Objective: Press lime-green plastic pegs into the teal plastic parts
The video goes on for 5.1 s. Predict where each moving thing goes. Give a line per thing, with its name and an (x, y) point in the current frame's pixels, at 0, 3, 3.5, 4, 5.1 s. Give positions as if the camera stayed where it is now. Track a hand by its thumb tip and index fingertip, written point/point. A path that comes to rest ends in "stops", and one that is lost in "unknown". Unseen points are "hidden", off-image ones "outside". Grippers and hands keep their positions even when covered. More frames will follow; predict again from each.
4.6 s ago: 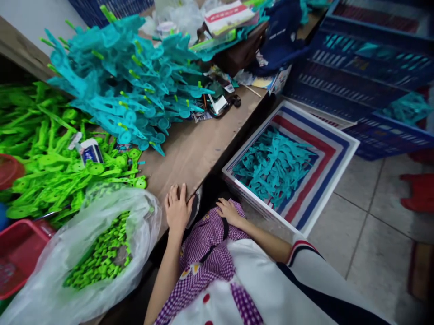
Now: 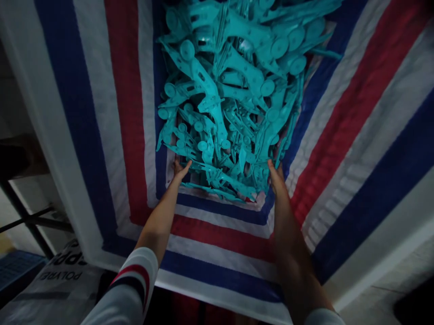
large bunch of teal plastic parts: (227, 122) hidden hidden hidden outside

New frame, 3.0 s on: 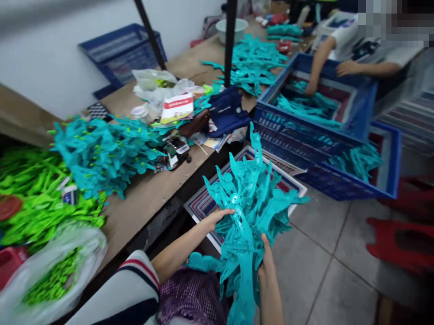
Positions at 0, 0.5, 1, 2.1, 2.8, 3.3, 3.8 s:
large bunch of teal plastic parts: (248, 212) (240, 190) (151, 178) (20, 228) (37, 209) (30, 202) (30, 202)
left hand: (236, 212)/(236, 211) (209, 215)/(213, 209) (109, 237)/(117, 229) outside outside/(13, 221) outside/(11, 230) (68, 235)/(63, 231)
right hand: (261, 232)/(250, 227) (254, 227)/(249, 214) (165, 215)/(172, 196) outside/(18, 215) unknown

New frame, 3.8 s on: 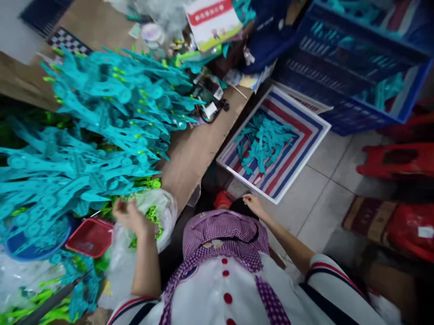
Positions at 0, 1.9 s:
left hand: (150, 195)/(141, 193) (224, 177)/(225, 180)
right hand: (243, 199)/(243, 198) (254, 218)/(254, 214)

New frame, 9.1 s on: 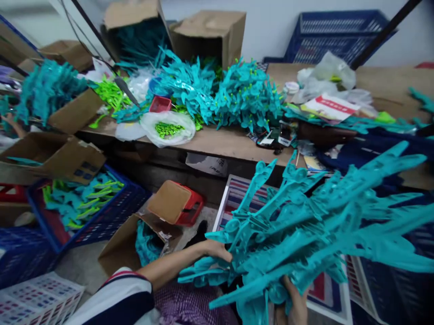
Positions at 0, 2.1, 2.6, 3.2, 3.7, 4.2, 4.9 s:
large bunch of teal plastic parts: (302, 230) (175, 78) (190, 90) (183, 86) (187, 87) stops
right hand: (285, 274)/(301, 264) (178, 58)/(184, 59) (193, 81)/(202, 74) (194, 83)/(195, 74) (195, 77)/(198, 73) (209, 171)/(208, 170) (208, 269)/(208, 263)

